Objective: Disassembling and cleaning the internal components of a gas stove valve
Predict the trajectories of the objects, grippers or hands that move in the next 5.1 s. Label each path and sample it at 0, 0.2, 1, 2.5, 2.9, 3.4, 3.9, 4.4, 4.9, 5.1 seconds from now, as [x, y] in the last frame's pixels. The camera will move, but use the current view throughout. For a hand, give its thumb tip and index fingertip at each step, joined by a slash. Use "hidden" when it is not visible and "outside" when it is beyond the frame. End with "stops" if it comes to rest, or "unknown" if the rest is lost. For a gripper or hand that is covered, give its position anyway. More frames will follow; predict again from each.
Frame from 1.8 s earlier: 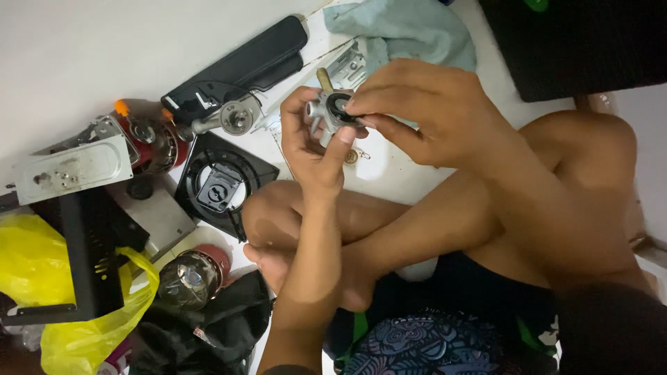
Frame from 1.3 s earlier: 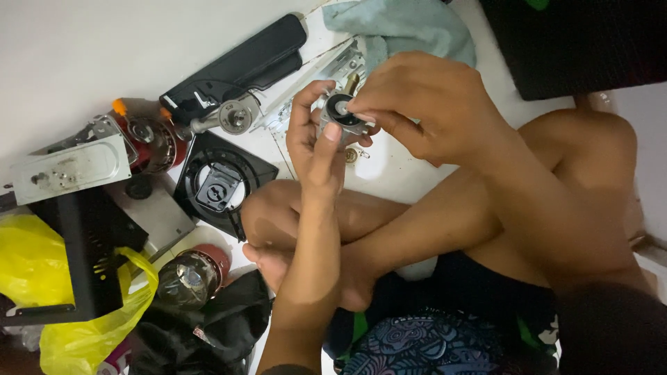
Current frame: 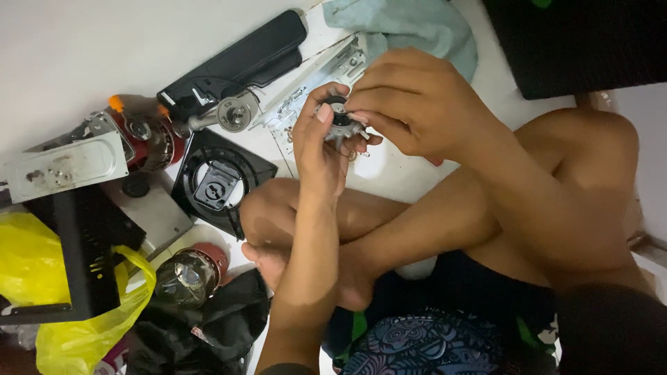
silver gas valve with black diaphragm and brass stem: [340, 118] [339, 121] [340, 123] [343, 127] [344, 123] [341, 124] [341, 126] [341, 127] [340, 131] [340, 133]
left hand: [323, 110]/[342, 89] [325, 112]/[345, 90] [318, 122]/[347, 93] [322, 135]/[347, 93] [327, 136]/[352, 87] [323, 136]/[353, 89] [323, 140]/[352, 91] [325, 141]/[353, 92] [324, 144]/[352, 92] [323, 147]/[351, 95]
right hand: [357, 113]/[350, 109] [358, 116]/[352, 112] [356, 124]/[353, 121] [361, 127]/[359, 125] [362, 122]/[360, 117] [360, 125]/[358, 123] [358, 128]/[356, 126] [362, 131]/[353, 128] [362, 135]/[352, 133] [363, 139]/[354, 136]

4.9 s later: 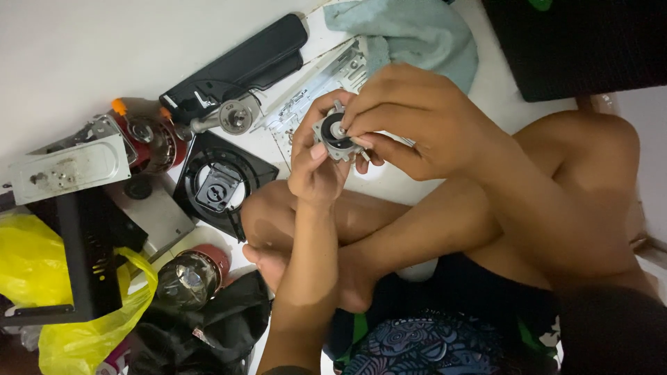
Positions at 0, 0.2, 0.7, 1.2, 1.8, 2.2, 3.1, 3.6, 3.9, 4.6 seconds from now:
right hand: [360, 139]/[350, 137] [360, 143]/[352, 140] [365, 152]/[360, 146] [361, 150]/[355, 147] [359, 144]/[352, 140] [358, 144]/[351, 141] [356, 136]/[349, 134] [359, 131]/[349, 128] [358, 130]/[348, 127] [357, 138]/[348, 135]

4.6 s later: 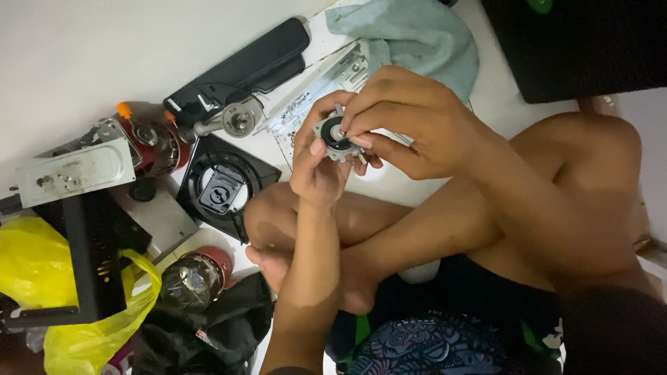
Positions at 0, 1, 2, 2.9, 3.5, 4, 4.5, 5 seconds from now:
silver gas valve with black diaphragm and brass stem: [338, 135] [337, 141] [328, 124] [333, 127] [332, 133] stops
left hand: [320, 141]/[351, 96] [323, 167]/[347, 96] [316, 133]/[335, 94] [312, 132]/[342, 95] [311, 138]/[343, 98] stops
right hand: [358, 139]/[349, 137] [356, 143]/[347, 142] [347, 137]/[340, 126] [349, 131]/[341, 128] [348, 139]/[342, 139] stops

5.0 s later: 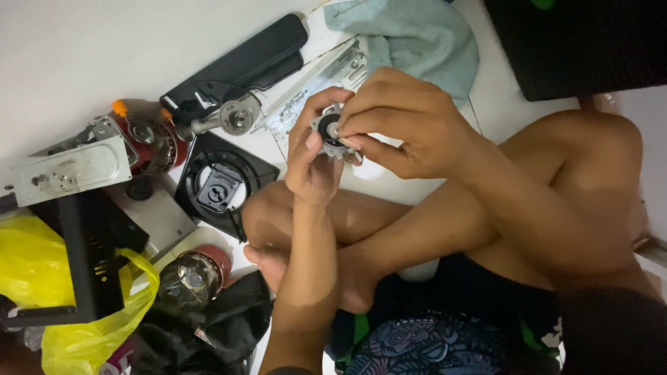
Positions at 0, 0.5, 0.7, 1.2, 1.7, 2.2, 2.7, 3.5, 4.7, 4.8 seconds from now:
silver gas valve with black diaphragm and brass stem: [333, 132] [332, 135] [333, 136] [329, 134] [330, 132] [329, 132] [331, 134] [330, 135] [335, 110] [335, 109]
left hand: [314, 137]/[344, 92] [312, 139]/[343, 94] [312, 140]/[345, 96] [316, 145]/[341, 101] [312, 135]/[344, 100] [310, 132]/[347, 97] [310, 135]/[346, 97] [313, 144]/[347, 94] [372, 131]/[322, 68] [368, 129]/[318, 66]
right hand: [347, 138]/[343, 137] [346, 142]/[344, 140] [345, 142]/[345, 141] [339, 139]/[340, 133] [348, 136]/[343, 137] [343, 136]/[338, 134] [345, 140]/[343, 138] [343, 136]/[338, 133] [356, 117]/[347, 95] [353, 121]/[342, 94]

